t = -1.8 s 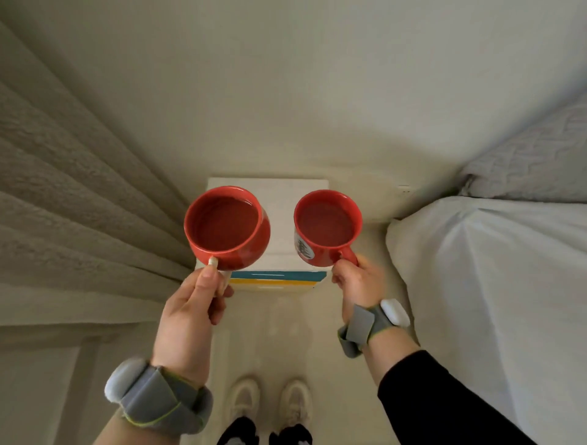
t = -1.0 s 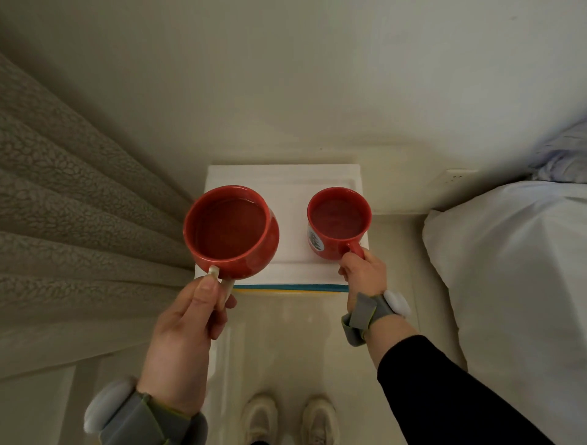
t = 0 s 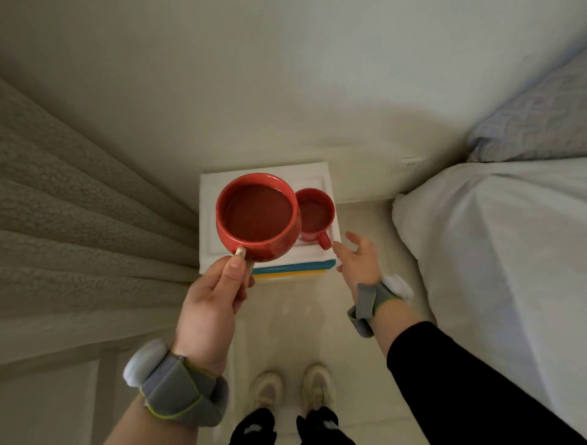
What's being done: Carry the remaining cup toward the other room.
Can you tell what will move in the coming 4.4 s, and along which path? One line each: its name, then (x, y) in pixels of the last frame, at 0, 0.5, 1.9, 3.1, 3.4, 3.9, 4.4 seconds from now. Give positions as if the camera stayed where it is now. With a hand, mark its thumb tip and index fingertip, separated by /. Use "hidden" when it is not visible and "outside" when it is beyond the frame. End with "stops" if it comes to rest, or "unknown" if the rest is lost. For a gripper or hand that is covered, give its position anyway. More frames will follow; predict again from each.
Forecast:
round red cup with cream handle: (259, 216) (350, 219) hidden hidden hidden hidden hidden
left hand: (233, 256)/(249, 286) (280, 275)/(305, 355) unknown
right hand: (331, 239)/(344, 233) (431, 280)/(415, 259) unknown

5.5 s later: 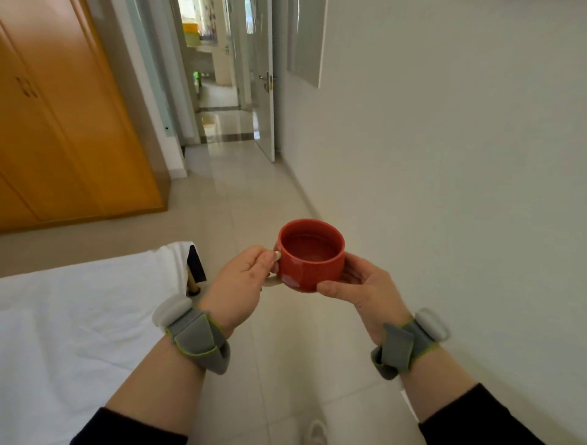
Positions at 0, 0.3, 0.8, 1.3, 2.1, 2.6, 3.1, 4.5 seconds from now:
round red cup with cream handle: (310, 254) (289, 180) (247, 128) (233, 101) (220, 74) (219, 65) (217, 58) (212, 46)
left hand: (268, 249)/(277, 270) (258, 179)/(266, 193) (226, 125)/(231, 135) (217, 100)/(221, 106) (209, 73)/(212, 80) (209, 65)/(212, 70) (208, 58)/(211, 62) (206, 46)/(209, 49)
right hand: (321, 293)/(327, 256) (297, 203)/(301, 181) (251, 143)/(255, 130) (236, 113)/(240, 101) (224, 82)/(225, 75) (222, 69)/(224, 64) (220, 61)/(221, 57) (214, 49)/(216, 47)

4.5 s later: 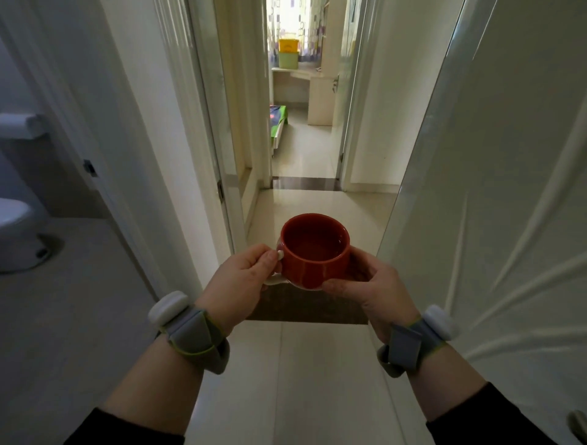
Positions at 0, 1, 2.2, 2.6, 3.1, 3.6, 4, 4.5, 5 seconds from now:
round red cup with cream handle: (314, 250) (322, 126) (316, 90) (313, 85) (314, 77) (318, 71) (311, 68) (308, 65) (308, 59)
left hand: (272, 247)/(285, 266) (303, 126)/(308, 133) (304, 88)/(307, 94) (303, 84)/(306, 88) (305, 76)/(307, 80) (310, 71)/(312, 74) (304, 68)/(305, 71) (303, 64)/(304, 67) (303, 60)/(305, 61)
right hand: (324, 286)/(336, 246) (327, 137)/(330, 125) (319, 96)/(320, 92) (317, 91)/(318, 87) (316, 80)/(318, 79) (320, 74)/(321, 71) (313, 72)/(314, 69) (310, 70)/(311, 66) (311, 63)/(310, 60)

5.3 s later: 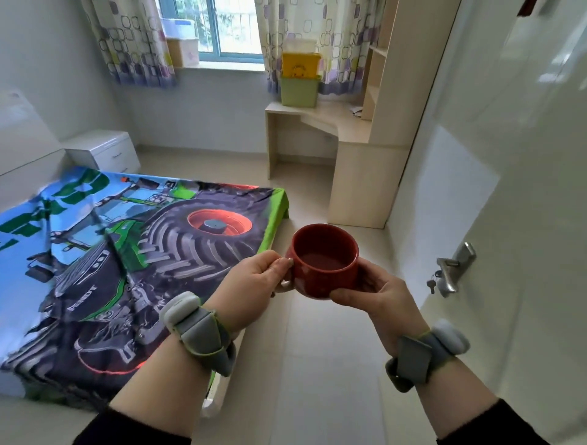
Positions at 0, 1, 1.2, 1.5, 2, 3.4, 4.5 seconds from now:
round red cup with cream handle: (323, 260) (328, 135) (323, 124) (321, 111) (320, 94) (291, 76) (230, 69)
left hand: (286, 259)/(292, 277) (312, 133)/(314, 143) (309, 123)/(311, 129) (308, 110)/(309, 116) (310, 95)/(311, 101) (284, 76)/(286, 80) (225, 71)/(228, 72)
right hand: (332, 303)/(338, 260) (334, 150)/(335, 136) (327, 138)/(329, 126) (324, 123)/(326, 113) (324, 100)/(325, 96) (295, 79)/(294, 77) (236, 73)/(230, 70)

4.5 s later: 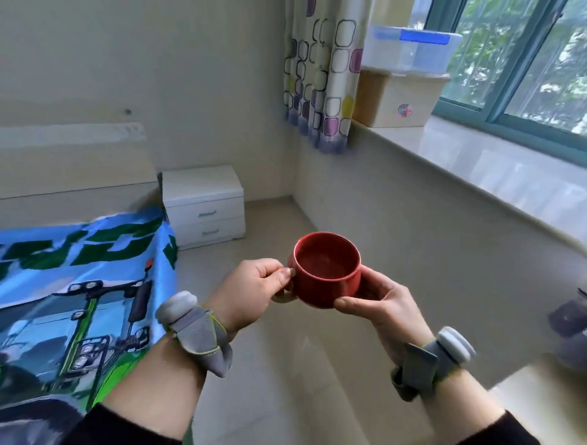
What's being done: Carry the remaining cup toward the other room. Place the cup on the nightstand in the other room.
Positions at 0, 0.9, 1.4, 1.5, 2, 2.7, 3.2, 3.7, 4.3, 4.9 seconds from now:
round red cup with cream handle: (326, 268) (226, 150) (211, 125) (208, 123) (192, 117) (186, 132) (187, 155) (187, 171) (185, 178) (185, 178)
left hand: (289, 268)/(289, 288) (208, 153)/(211, 161) (196, 129)/(201, 131) (194, 126)/(199, 129) (180, 120)/(184, 122) (181, 135)/(184, 136) (187, 158)/(189, 159) (187, 174)/(188, 174) (187, 180)/(189, 182) (187, 181)/(189, 183)
right hand: (334, 313)/(338, 266) (231, 165)/(232, 151) (218, 137)/(216, 128) (215, 134)/(213, 125) (199, 128)/(198, 117) (194, 139)/(195, 136) (198, 160)/(196, 157) (197, 176)/(195, 174) (196, 182)/(193, 179) (195, 186)/(194, 183)

